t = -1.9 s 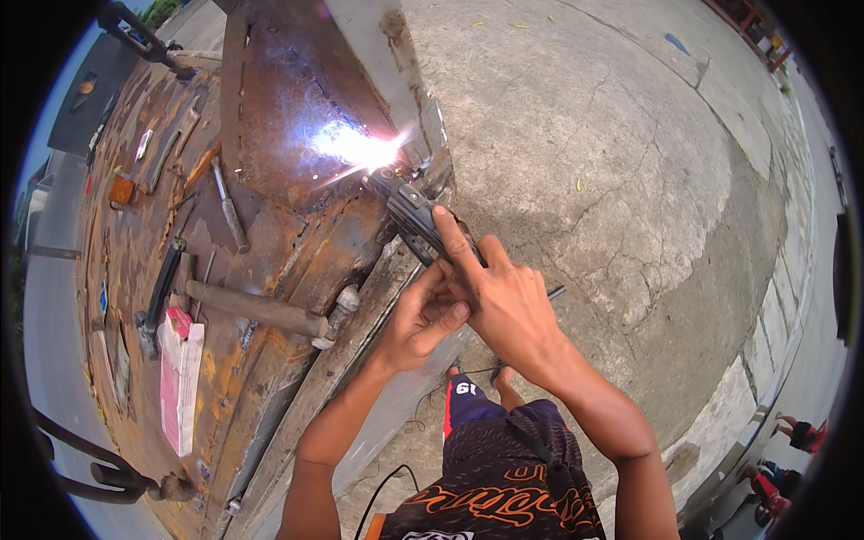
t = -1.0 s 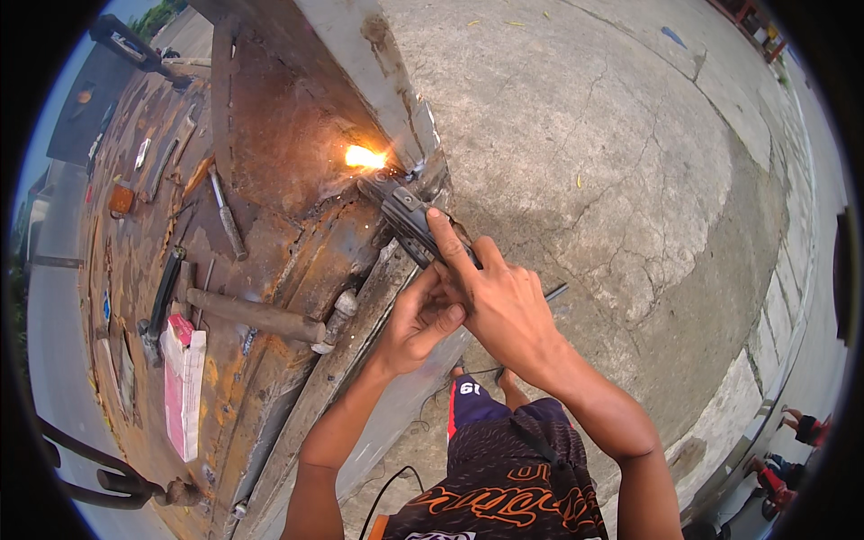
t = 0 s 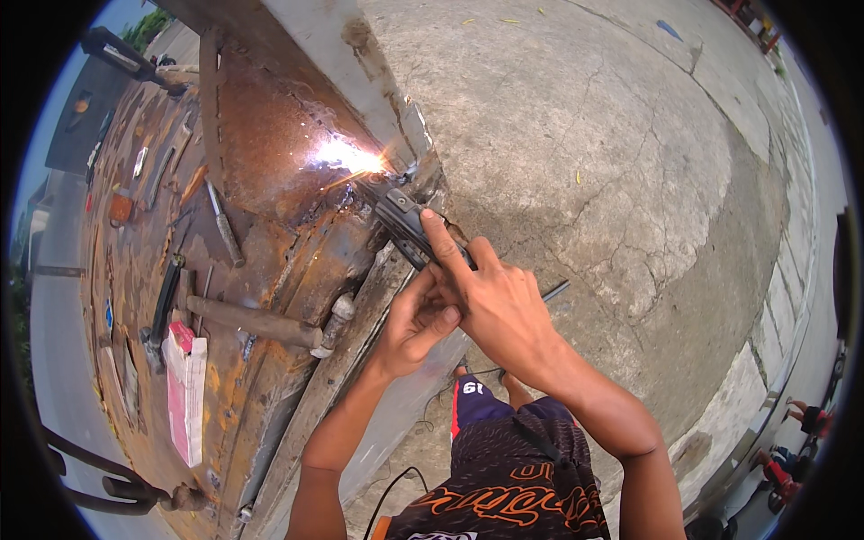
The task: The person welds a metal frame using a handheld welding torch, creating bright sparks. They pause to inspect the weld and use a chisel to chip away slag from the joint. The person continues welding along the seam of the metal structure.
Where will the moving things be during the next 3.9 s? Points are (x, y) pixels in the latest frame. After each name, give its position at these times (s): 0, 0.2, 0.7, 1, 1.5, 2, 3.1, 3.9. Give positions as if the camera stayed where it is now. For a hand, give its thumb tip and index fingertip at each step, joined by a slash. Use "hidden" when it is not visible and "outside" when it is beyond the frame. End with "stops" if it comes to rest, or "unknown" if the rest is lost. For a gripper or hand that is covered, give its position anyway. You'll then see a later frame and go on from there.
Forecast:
black electrode holder: (409, 227) (409, 227) (409, 227) (411, 225) (450, 359) (554, 336) (548, 459) (449, 455)
left hand: (458, 311)/(461, 277) (459, 310)/(459, 275) (456, 310)/(457, 275) (456, 311)/(458, 276) (498, 412)/(492, 382) (497, 445)/(495, 405) (559, 463)/(543, 460) (467, 475)/(447, 455)
right hand: (452, 291)/(430, 211) (453, 292)/(430, 213) (453, 292)/(438, 209) (452, 290)/(437, 209) (475, 401)/(478, 346) (550, 368)/(566, 350) (502, 491)/(542, 478) (477, 488)/(483, 474)

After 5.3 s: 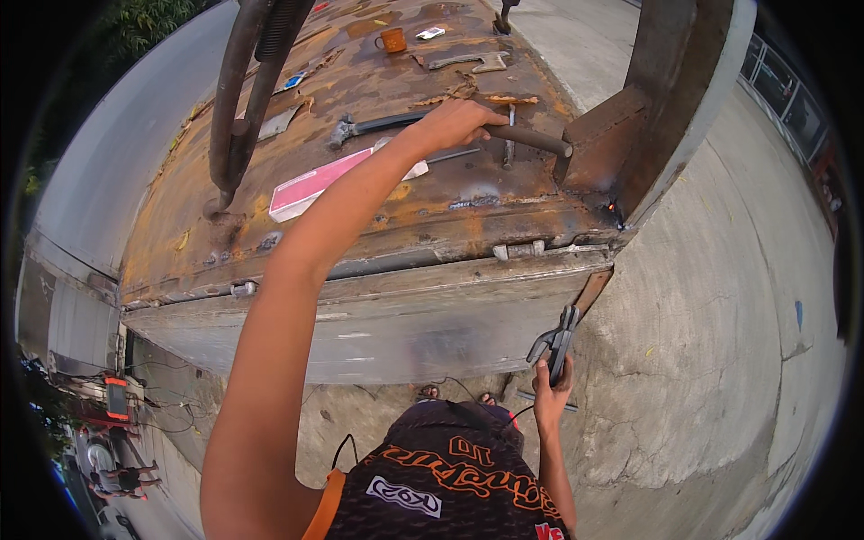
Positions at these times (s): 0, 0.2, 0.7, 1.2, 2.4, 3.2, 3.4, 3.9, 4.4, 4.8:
black electrode holder: (559, 344) (551, 340) (540, 322) (506, 312) hidden (357, 342) (363, 352) (383, 360) (365, 358) (364, 367)
long gray welding rod: hidden hidden hidden hidden (231, 333) (273, 310) (311, 315) (324, 320) (302, 319) (294, 324)
rusty brown-handled hammer: (516, 135) (506, 141) (504, 148) stops
left hand: (487, 131)/(501, 117) (475, 143)/(475, 127) (489, 127)/(483, 112) unknown
right hand: (541, 362)/(553, 353) (535, 357)/(546, 348) (523, 350)/(540, 326) (499, 344)/(522, 313) (418, 322)/(462, 280) (346, 357)/(354, 343) (351, 372)/(358, 357) (364, 378)/(375, 367) (347, 381)/(358, 370) (344, 394)/(361, 382)

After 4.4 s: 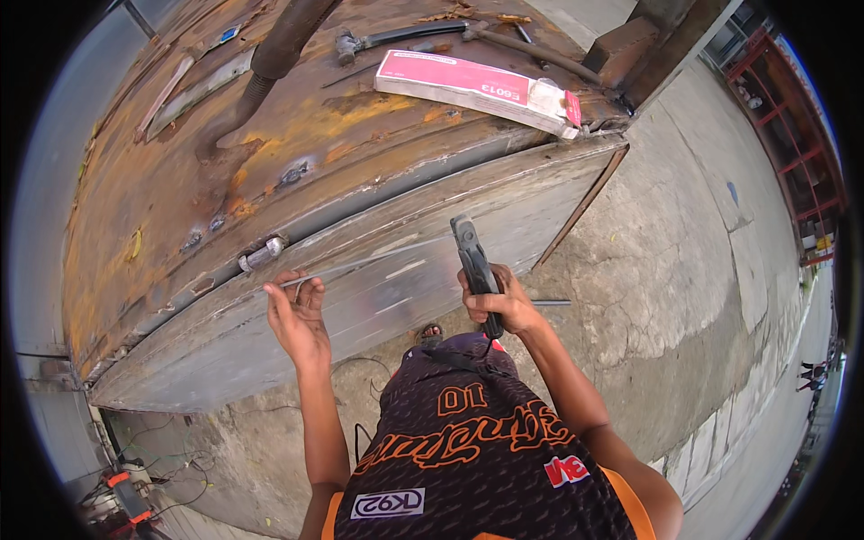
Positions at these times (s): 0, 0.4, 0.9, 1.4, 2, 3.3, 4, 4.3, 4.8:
black electrode holder: (477, 267) (476, 279) (526, 284) (595, 274) (491, 270) (413, 277) (460, 292) (467, 294) (472, 307)
long gray welding rod: (367, 259) (366, 265) (427, 249) (514, 186) (453, 277) (305, 224) (364, 263) (373, 267) (380, 291)
steel chisel: (531, 45) (531, 45) (531, 45) (531, 45) (531, 45) (664, 145) (664, 122) (651, 121) (652, 124)
left hand: (262, 285)/(292, 276) (258, 281)/(285, 274) (316, 236)/(343, 238) (606, 294)/(577, 249) (509, 264)/(495, 255) (443, 285)/(417, 268) (490, 292)/(458, 284) (495, 294)/(462, 287) (497, 307)/(465, 300)
right hand: (469, 302)/(467, 288) (468, 320)/(473, 301) (515, 326)/(515, 285) (573, 300)/(590, 251) (567, 143)/(553, 117) (675, 140)/(676, 144) (665, 107)/(672, 117) (651, 107)/(659, 118) (654, 111)/(661, 122)

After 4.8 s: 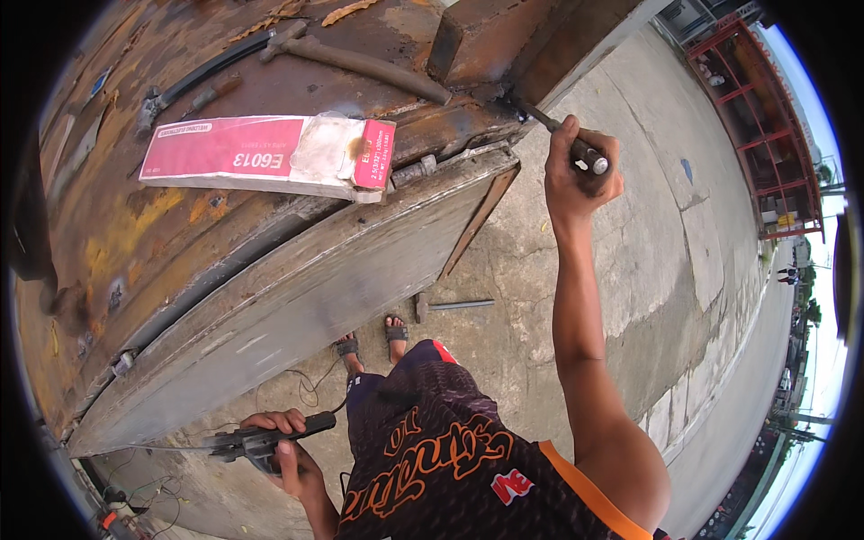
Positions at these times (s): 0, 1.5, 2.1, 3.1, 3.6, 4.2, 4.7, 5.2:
black electrode holder: (263, 437) (263, 447) (270, 442) (297, 422) (309, 417) (323, 409) (311, 409) (299, 408)
long gray welding rod: (170, 447) (180, 461) (179, 453) (188, 413) (196, 402) (208, 379) (201, 394) (195, 407)
steel chisel: (560, 134) (562, 119) (551, 150) (557, 180) (569, 157) (568, 174) (554, 248) (565, 260)
left hand: (285, 441)/(264, 423) (286, 448)/(265, 430) (291, 445)/(271, 426) (332, 426)/(307, 405) (345, 423)/(320, 399) (366, 419)/(339, 394) (356, 379)/(328, 367) (328, 400)/(307, 390)
right hand: (557, 118)/(569, 136) (547, 94)/(565, 116) (540, 113)/(558, 135) (527, 160)/(539, 159) (531, 137)/(541, 141) (537, 160)/(544, 174) (560, 259)/(554, 268) (561, 266)/(560, 272)

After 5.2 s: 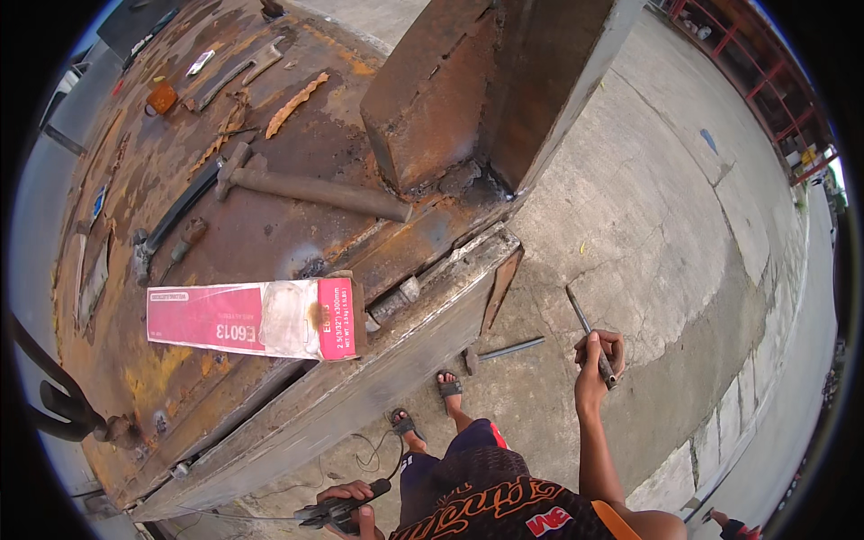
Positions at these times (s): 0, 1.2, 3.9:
black electrode holder: (337, 510) (338, 526) (610, 404)
long gray welding rod: (246, 516) (237, 531) (571, 304)
steel chisel: (591, 337) (553, 275) (294, 226)
left hand: (363, 501)/(343, 494) (372, 520)/(341, 508) unknown
right hand: (592, 333)/(592, 337) (548, 264)/(551, 270) (558, 434)/(643, 385)

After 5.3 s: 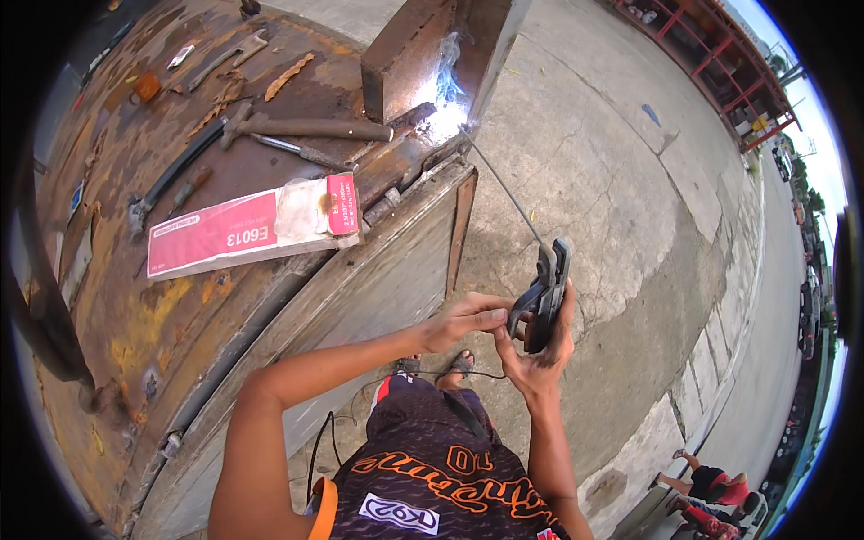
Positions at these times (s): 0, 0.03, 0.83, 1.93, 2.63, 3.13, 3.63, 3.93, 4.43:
black electrode holder: (548, 293) (550, 297) (538, 265) (544, 267) (559, 266) (519, 267) (587, 244) (582, 275) (550, 264)
long gray welding rod: (502, 186) (505, 188) (490, 158) (489, 157) (496, 156) (470, 164) (512, 140) (520, 145) (495, 150)
left hand: (504, 315)/(530, 310) (504, 313)/(532, 305) (499, 287)/(522, 285) (504, 286)/(523, 286) (512, 299)/(531, 290) (490, 269)/(527, 284) (504, 291)/(517, 292) (508, 283)/(523, 287) (508, 279)/(529, 291)
right hand: (499, 323)/(568, 271) (499, 325)/(572, 273) (492, 300)/(563, 246) (503, 301)/(566, 251) (518, 306)/(581, 248) (505, 301)/(565, 237) (531, 291)/(588, 240) (523, 310)/(605, 252) (502, 295)/(577, 242)

